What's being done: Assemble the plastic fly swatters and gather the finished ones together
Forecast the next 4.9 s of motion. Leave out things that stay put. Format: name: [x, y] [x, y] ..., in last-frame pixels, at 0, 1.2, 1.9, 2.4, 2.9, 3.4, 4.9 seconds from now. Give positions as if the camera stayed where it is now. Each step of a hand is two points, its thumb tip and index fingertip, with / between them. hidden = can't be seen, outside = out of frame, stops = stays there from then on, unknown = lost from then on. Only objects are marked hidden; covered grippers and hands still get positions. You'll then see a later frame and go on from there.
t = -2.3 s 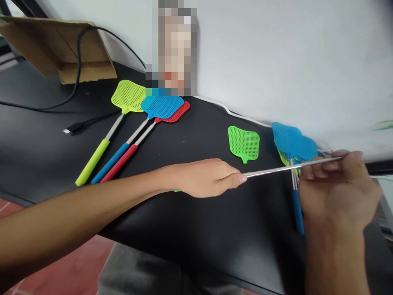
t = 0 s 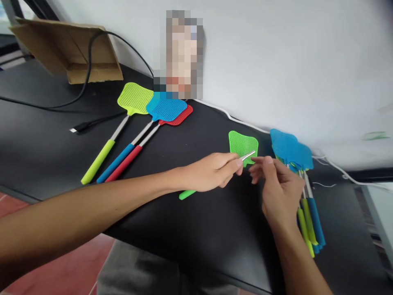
green-grip telescopic swatter handle: [217, 175] [215, 179] [214, 180] [214, 179] [215, 179] [215, 177] [209, 178]
green mesh swatter head: [243, 147] [255, 141] [324, 130] [278, 131] [282, 130] [281, 130] [279, 141]
left hand: [246, 162]/[238, 178] [245, 164]/[244, 169] [245, 163]/[244, 169] [244, 163]/[244, 170] [243, 166]/[245, 171] stops
right hand: [263, 160]/[252, 162] [250, 155]/[259, 145] [304, 146]/[308, 148] [264, 150]/[266, 158] [263, 150]/[262, 157] [262, 150]/[261, 158] [253, 156]/[257, 165]

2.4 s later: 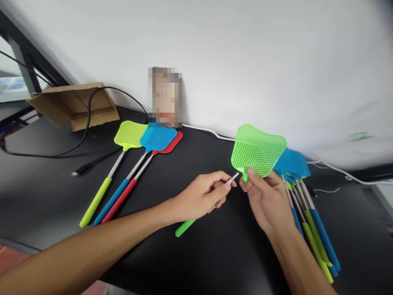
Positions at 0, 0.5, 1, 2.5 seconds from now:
green mesh swatter head: [257, 151] [262, 149] [261, 150] [259, 162]
right hand: [250, 169]/[254, 177] [251, 168]/[251, 175] [250, 169]/[250, 176] [241, 176]/[246, 185]

